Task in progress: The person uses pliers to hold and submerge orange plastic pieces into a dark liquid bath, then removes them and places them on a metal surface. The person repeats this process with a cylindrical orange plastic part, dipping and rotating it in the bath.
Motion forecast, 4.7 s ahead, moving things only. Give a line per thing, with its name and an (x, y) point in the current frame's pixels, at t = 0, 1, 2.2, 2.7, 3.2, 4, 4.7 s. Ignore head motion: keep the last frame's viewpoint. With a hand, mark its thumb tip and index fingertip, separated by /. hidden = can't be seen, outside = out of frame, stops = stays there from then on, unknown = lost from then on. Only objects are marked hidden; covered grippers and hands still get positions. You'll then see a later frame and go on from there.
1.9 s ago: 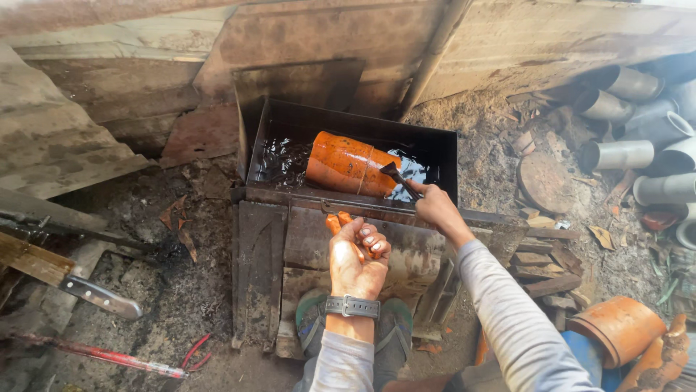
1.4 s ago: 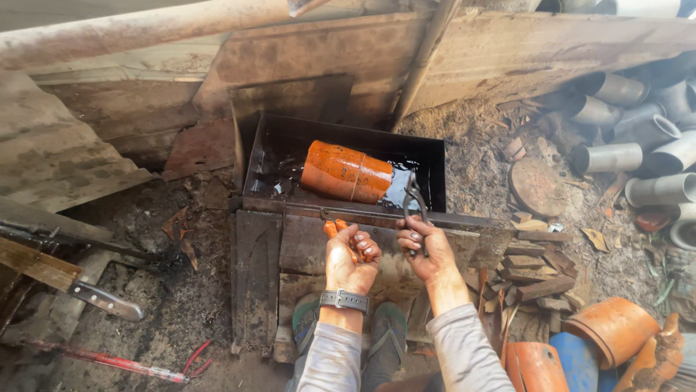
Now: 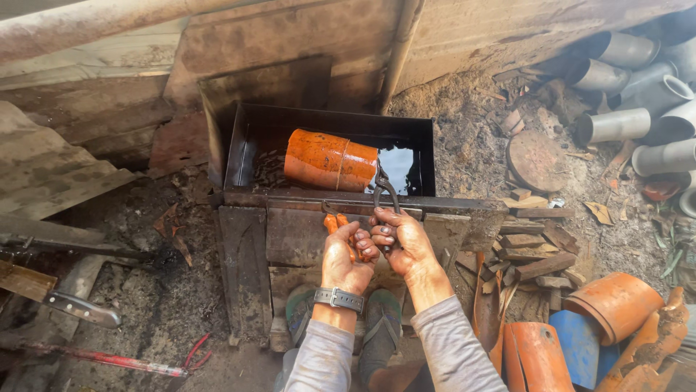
black metal tongs: (385, 194) (378, 193) (373, 190) (376, 193) (371, 188) (403, 185) (385, 159)
right hand: (380, 210)/(382, 212) (376, 211)/(376, 215) (371, 212)/(373, 213) (373, 216)/(376, 210) (371, 226)/(370, 219) (406, 193)/(402, 195) (395, 175)/(393, 176)

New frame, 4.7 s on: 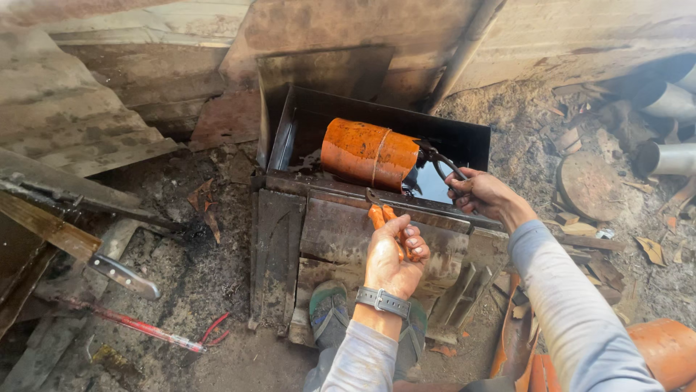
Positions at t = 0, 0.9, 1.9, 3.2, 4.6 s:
orange slit plastic pipe piece: (370, 155) (381, 166) (378, 166) (369, 162) (396, 163)
black metal tongs: (443, 163) (469, 192) (415, 173) (440, 160) (436, 154)
right hand: (452, 182)/(449, 182) (501, 215)/(489, 196) (442, 197)/(432, 186) (461, 194)/(457, 191) (464, 174)/(445, 157)

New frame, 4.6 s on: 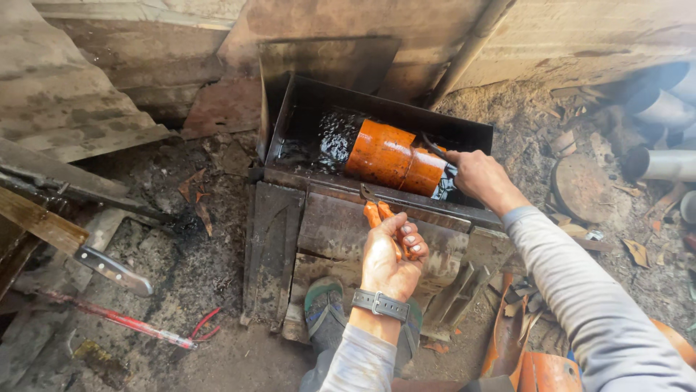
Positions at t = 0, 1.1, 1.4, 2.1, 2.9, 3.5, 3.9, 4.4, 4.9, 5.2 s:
orange slit plastic pipe piece: (396, 159) (395, 158) (396, 158) (388, 152) (398, 162) (390, 164) (377, 160) stops
black metal tongs: (437, 150) (480, 178) (473, 181) (453, 159) (474, 169) (441, 157) (424, 179) (402, 183) (429, 150) (425, 173)
right hand: (465, 171)/(446, 154) (486, 193)/(487, 184) (489, 183)/(484, 183) (478, 188)/(478, 185) (508, 193)/(491, 175) (465, 174)/(451, 159) (460, 207)/(445, 191) (434, 210)/(420, 190) (450, 171)/(438, 159) (452, 201)/(441, 187)

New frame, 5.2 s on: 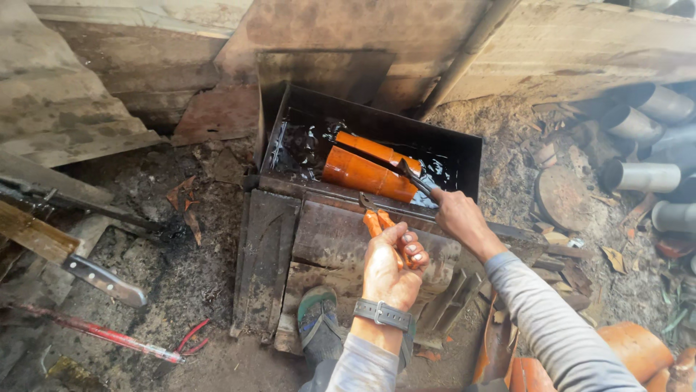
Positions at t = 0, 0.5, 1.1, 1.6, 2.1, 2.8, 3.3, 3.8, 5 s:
black metal tongs: (418, 182) (410, 189) (417, 166) (402, 168) (402, 184) (397, 187) (390, 201) (444, 198) (445, 207)
left hand: (401, 225)/(398, 231) (400, 226)/(398, 233) (399, 225)/(397, 232) (397, 225)/(395, 232) (394, 224)/(392, 232) (396, 224)/(394, 230) (394, 226)/(394, 236) (386, 227)/(385, 236) (386, 224)/(384, 234)
right hand: (444, 209)/(433, 196) (429, 219)/(427, 210) (446, 193)/(444, 184) (426, 197)/(419, 185) (429, 206)/(418, 194) (421, 217)/(412, 204) (399, 227)/(401, 212) (444, 223)/(437, 215) (443, 218)/(441, 227)

